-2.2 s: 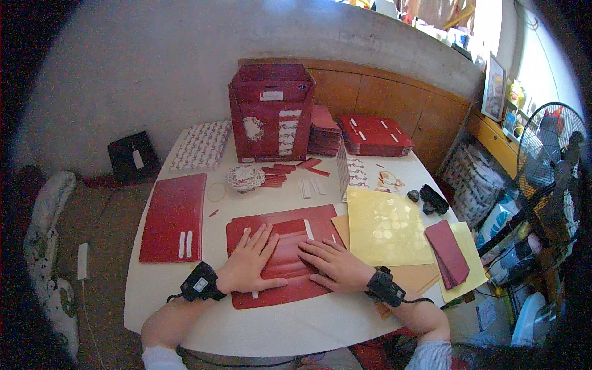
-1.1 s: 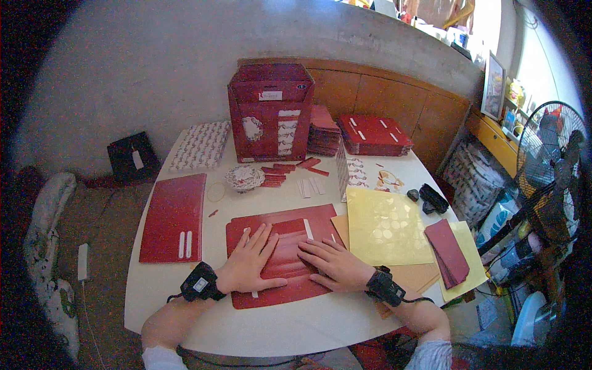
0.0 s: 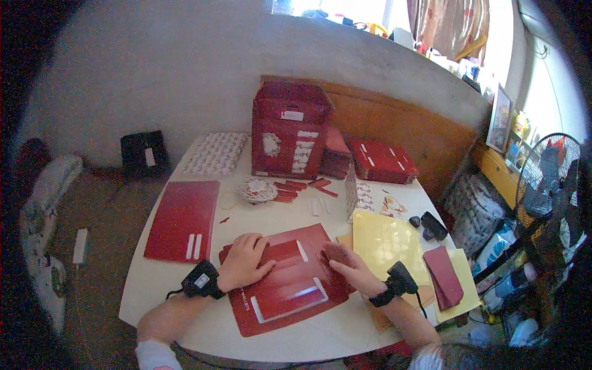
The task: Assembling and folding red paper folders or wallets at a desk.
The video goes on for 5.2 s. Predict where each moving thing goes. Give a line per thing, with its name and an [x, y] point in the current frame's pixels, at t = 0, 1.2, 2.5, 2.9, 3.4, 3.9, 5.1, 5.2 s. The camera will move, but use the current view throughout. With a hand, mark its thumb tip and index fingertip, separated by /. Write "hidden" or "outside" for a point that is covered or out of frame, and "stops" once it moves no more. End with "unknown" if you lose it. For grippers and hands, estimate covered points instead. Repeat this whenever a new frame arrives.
red cardboard wallet sleeve: [285, 277] [302, 299] [303, 305] [302, 308] [299, 308] [300, 320] [309, 286] [308, 286]
left hand: [273, 263]/[266, 239] [293, 267]/[291, 252] [310, 265]/[312, 254] [308, 267]/[314, 257] [305, 266]/[308, 258] [311, 275]/[317, 267] [266, 236]/[264, 240] [263, 234]/[265, 239]
right hand: [329, 263]/[326, 243] [331, 258]/[323, 249] [330, 263]/[322, 253] [326, 265]/[318, 258] [340, 244]/[340, 236] [325, 272]/[321, 267] [348, 250]/[347, 242] [347, 249]/[347, 242]

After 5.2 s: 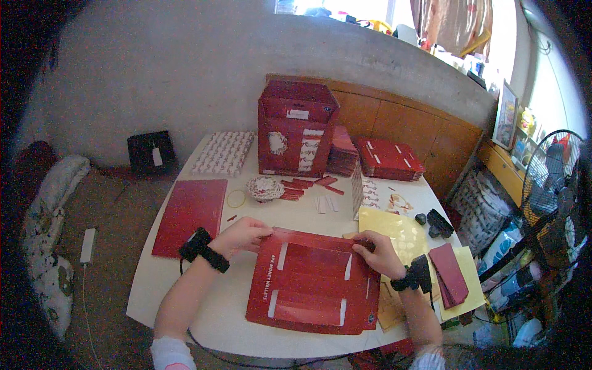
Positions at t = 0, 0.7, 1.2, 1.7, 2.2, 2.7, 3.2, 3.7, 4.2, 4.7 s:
red cardboard wallet sleeve: [314, 282] [314, 290] [315, 292] [317, 290] [314, 287] [313, 287] [313, 284] [318, 290] [321, 296] [323, 305]
left hand: [271, 232]/[272, 236] [282, 238]/[290, 238] [288, 245]/[299, 241] [288, 251]/[303, 243] [287, 246]/[302, 236] [284, 247]/[299, 236] [283, 244]/[298, 234] [292, 243]/[300, 247] [292, 246]/[283, 240] [298, 268]/[302, 252]
right hand: [354, 246]/[354, 239] [345, 251]/[340, 241] [320, 249]/[320, 238] [319, 254]/[323, 233] [329, 265]/[323, 229] [329, 265]/[323, 227] [328, 260]/[326, 229] [325, 255]/[327, 236] [320, 261]/[323, 245] [315, 270]/[317, 253]

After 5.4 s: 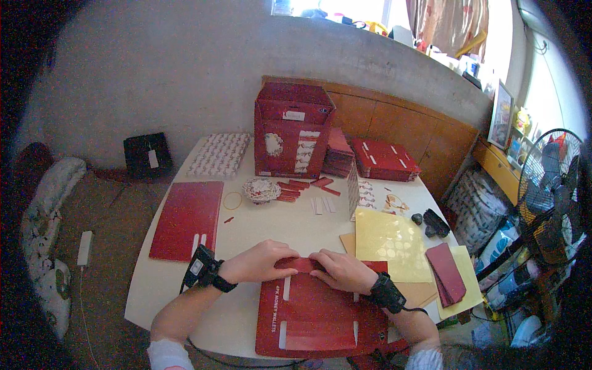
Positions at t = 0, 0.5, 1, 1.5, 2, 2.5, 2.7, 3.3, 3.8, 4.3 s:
red cardboard wallet sleeve: [322, 308] [321, 297] [323, 293] [327, 291] [326, 294] [328, 297] [329, 297] [326, 295] [324, 297] [320, 308]
left hand: [294, 272]/[296, 257] [284, 240]/[277, 237] [278, 237]/[286, 245] [278, 235]/[298, 239] [277, 243]/[297, 252] [282, 254]/[305, 254] [282, 257]/[307, 254] [290, 247]/[301, 248] [283, 246]/[282, 247] [297, 270]/[298, 255]
right hand: [312, 273]/[312, 257] [316, 262]/[318, 245] [319, 260]/[321, 241] [325, 256]/[325, 237] [321, 261]/[318, 241] [322, 263]/[318, 246] [322, 262]/[320, 247] [323, 259]/[321, 242] [321, 260]/[320, 245] [313, 270]/[312, 256]

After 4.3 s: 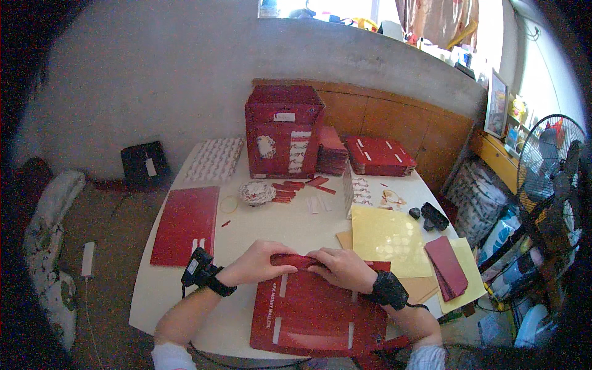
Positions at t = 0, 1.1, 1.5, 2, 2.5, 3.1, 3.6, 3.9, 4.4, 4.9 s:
red cardboard wallet sleeve: [319, 307] [309, 304] [311, 310] [299, 318] [296, 319] [294, 323] [295, 326] [297, 317] [306, 312] [311, 306]
left hand: [295, 270]/[295, 255] [281, 261]/[274, 262] [279, 268]/[274, 267] [296, 272]/[291, 271] [298, 274]/[292, 274] [306, 273]/[301, 273] [309, 274]/[308, 275] [296, 272]/[292, 271] [288, 271]/[283, 274] [282, 269]/[277, 271]
right hand: [310, 269]/[309, 256] [328, 267]/[326, 260] [327, 264]/[326, 260] [314, 271]/[314, 271] [321, 268]/[321, 269] [317, 269]/[319, 269] [317, 270]/[318, 270] [325, 262]/[327, 263] [332, 256]/[334, 258] [340, 251]/[343, 252]

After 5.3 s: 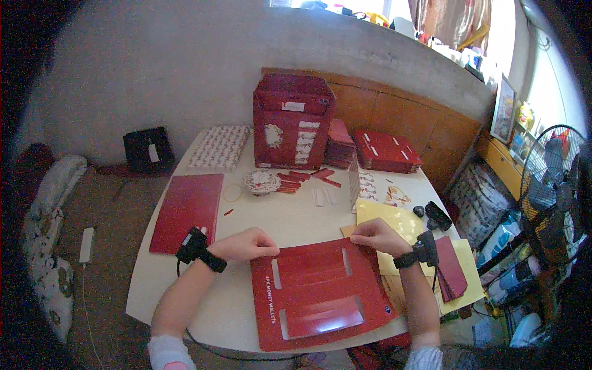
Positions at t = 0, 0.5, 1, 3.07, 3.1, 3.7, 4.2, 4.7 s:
red cardboard wallet sleeve: [320, 293] [320, 289] [316, 283] [302, 229] [302, 228] [310, 231] [306, 228] [334, 220]
left hand: [279, 255]/[273, 259] [274, 245]/[271, 253] [269, 233]/[269, 241] [270, 228]/[287, 225] [273, 229]/[289, 226] [282, 229]/[293, 225] [279, 233]/[292, 231] [290, 240]/[307, 212]
right hand: [351, 239]/[352, 243] [354, 236]/[356, 240] [354, 234]/[355, 237] [343, 229]/[344, 236] [343, 229]/[345, 236] [350, 237]/[344, 241] [347, 236]/[344, 221] [349, 222]/[349, 203]

